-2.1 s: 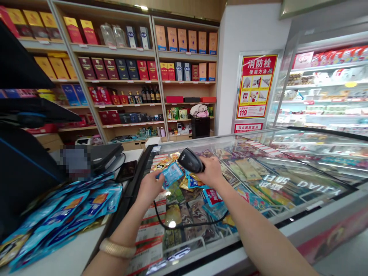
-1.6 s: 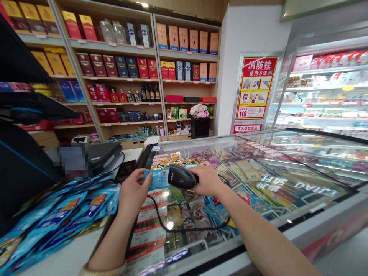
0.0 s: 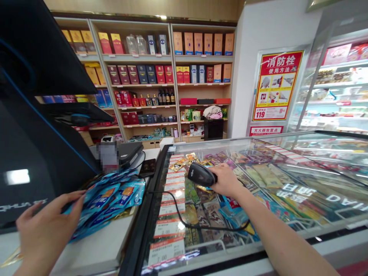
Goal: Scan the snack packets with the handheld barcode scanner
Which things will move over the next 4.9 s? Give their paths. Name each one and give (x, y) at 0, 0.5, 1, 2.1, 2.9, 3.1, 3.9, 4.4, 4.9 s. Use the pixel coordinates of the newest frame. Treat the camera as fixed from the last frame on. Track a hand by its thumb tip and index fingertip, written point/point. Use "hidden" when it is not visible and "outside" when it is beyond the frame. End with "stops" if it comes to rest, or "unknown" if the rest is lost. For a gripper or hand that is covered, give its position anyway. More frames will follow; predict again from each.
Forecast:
black handheld barcode scanner: (201, 175) (203, 173) (204, 168) (203, 169) (202, 167) (202, 167) (210, 163) (210, 162) (219, 156)
gold foil snack packet: hidden hidden hidden (183, 166) (179, 164) (180, 163) (140, 162) hidden hidden
right hand: (208, 183)/(206, 179) (209, 181)/(207, 176) (211, 176)/(208, 172) (208, 177)/(208, 174) (206, 177)/(205, 173) (207, 177)/(206, 173) (212, 172)/(212, 169) (213, 172)/(213, 168) (222, 166)/(222, 160)

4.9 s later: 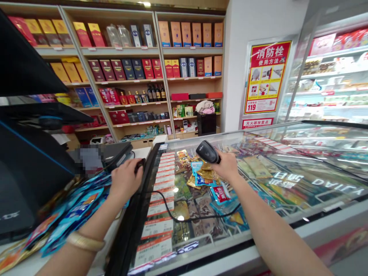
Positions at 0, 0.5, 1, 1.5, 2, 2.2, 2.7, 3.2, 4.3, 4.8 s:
black handheld barcode scanner: (208, 153) (206, 153) (202, 156) (197, 160) (188, 168) (188, 168) (189, 168) (191, 167) (193, 162) (195, 162)
gold foil snack packet: hidden hidden (175, 164) (158, 167) (157, 166) (158, 166) (157, 166) (99, 165) hidden hidden
gold foil snack packet: hidden hidden hidden (172, 187) (172, 187) (172, 187) (172, 187) (172, 187) (175, 184) (166, 171)
left hand: (139, 167)/(141, 160) (189, 155)/(186, 153) (178, 172)/(180, 170) (158, 174)/(158, 168) (160, 173)/(157, 167) (160, 174)/(157, 166) (159, 174)/(157, 167) (96, 175)/(93, 169) (171, 196)/(171, 185) (159, 177)/(161, 177)
right hand: (211, 162)/(211, 156) (209, 163)/(210, 158) (206, 165)/(206, 161) (201, 170)/(201, 165) (192, 179)/(193, 174) (192, 179)/(192, 174) (193, 178)/(193, 174) (196, 177)/(194, 172) (197, 172)/(198, 168) (199, 171)/(199, 169)

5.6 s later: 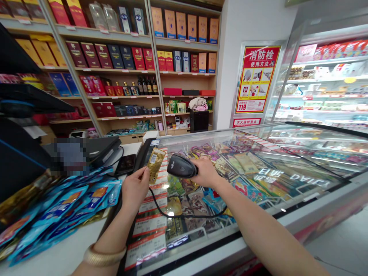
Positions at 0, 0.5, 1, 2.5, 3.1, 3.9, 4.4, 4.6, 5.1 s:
black handheld barcode scanner: (182, 166) (182, 167) (185, 165) (195, 151) (186, 158) (183, 163) (183, 162) (189, 158) (190, 155)
gold foil snack packet: (155, 164) (156, 164) (123, 161) hidden hidden hidden hidden hidden hidden
small light blue snack packet: hidden hidden hidden (187, 168) (167, 160) (164, 159) (164, 159) (155, 159) (55, 194)
left hand: (147, 170)/(149, 169) (148, 171)/(149, 168) (110, 170)/(113, 166) (180, 173)/(181, 163) (169, 164)/(163, 156) (168, 167)/(161, 156) (169, 165)/(161, 156) (155, 161)/(146, 153) (68, 185)/(66, 187)
right hand: (188, 176)/(188, 172) (186, 177)/(188, 173) (189, 174)/(189, 170) (199, 161)/(200, 158) (190, 168)/(191, 163) (188, 174)/(188, 170) (189, 173)/(189, 168) (192, 168)/(191, 164) (193, 165)/(193, 161)

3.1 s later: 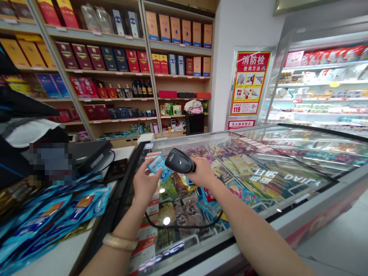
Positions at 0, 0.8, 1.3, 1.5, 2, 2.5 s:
black handheld barcode scanner: (179, 162) (176, 167) (176, 166) (182, 162) (183, 159) (188, 153)
small light blue snack packet: (158, 165) (155, 164) (155, 165) (146, 164) (29, 208) hidden
left hand: (162, 169)/(156, 160) (161, 172)/(153, 161) (161, 170)/(153, 160) (147, 166)/(137, 158) (47, 196)/(46, 198) (83, 192)/(87, 189)
right hand: (183, 172)/(184, 167) (181, 179)/(181, 175) (182, 177)/(182, 173) (185, 172)/(185, 168) (186, 170)/(186, 165) (190, 164)/(191, 160)

